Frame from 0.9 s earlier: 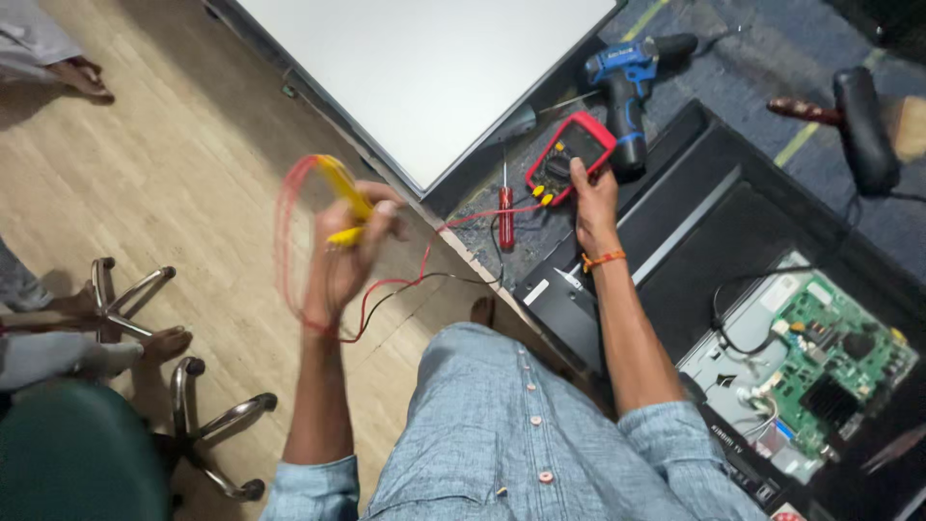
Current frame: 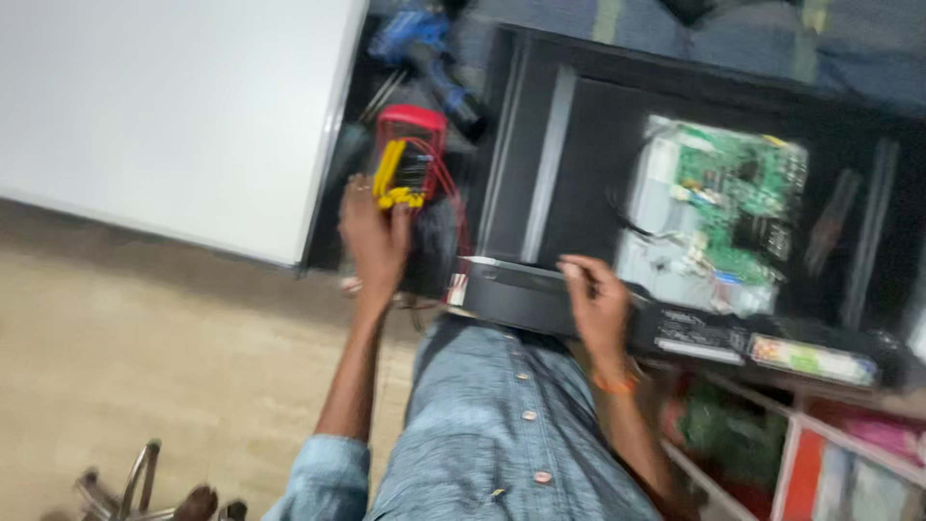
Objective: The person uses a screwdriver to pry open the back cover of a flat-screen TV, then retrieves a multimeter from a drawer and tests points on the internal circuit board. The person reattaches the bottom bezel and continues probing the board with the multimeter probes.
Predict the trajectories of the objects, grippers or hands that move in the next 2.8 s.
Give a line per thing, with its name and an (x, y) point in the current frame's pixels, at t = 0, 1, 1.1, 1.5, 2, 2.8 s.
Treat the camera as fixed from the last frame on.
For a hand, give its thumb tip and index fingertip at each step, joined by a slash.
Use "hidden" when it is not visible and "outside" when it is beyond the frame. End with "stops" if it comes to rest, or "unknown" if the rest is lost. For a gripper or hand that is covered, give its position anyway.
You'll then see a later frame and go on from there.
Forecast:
left hand: (399, 203)/(367, 175) (610, 267)/(591, 252) (608, 270)/(591, 255) (599, 267)/(587, 256) (606, 270)/(592, 259) (617, 272)/(603, 260)
right hand: (568, 265)/(564, 258) outside outside outside outside (779, 378)/(801, 323)

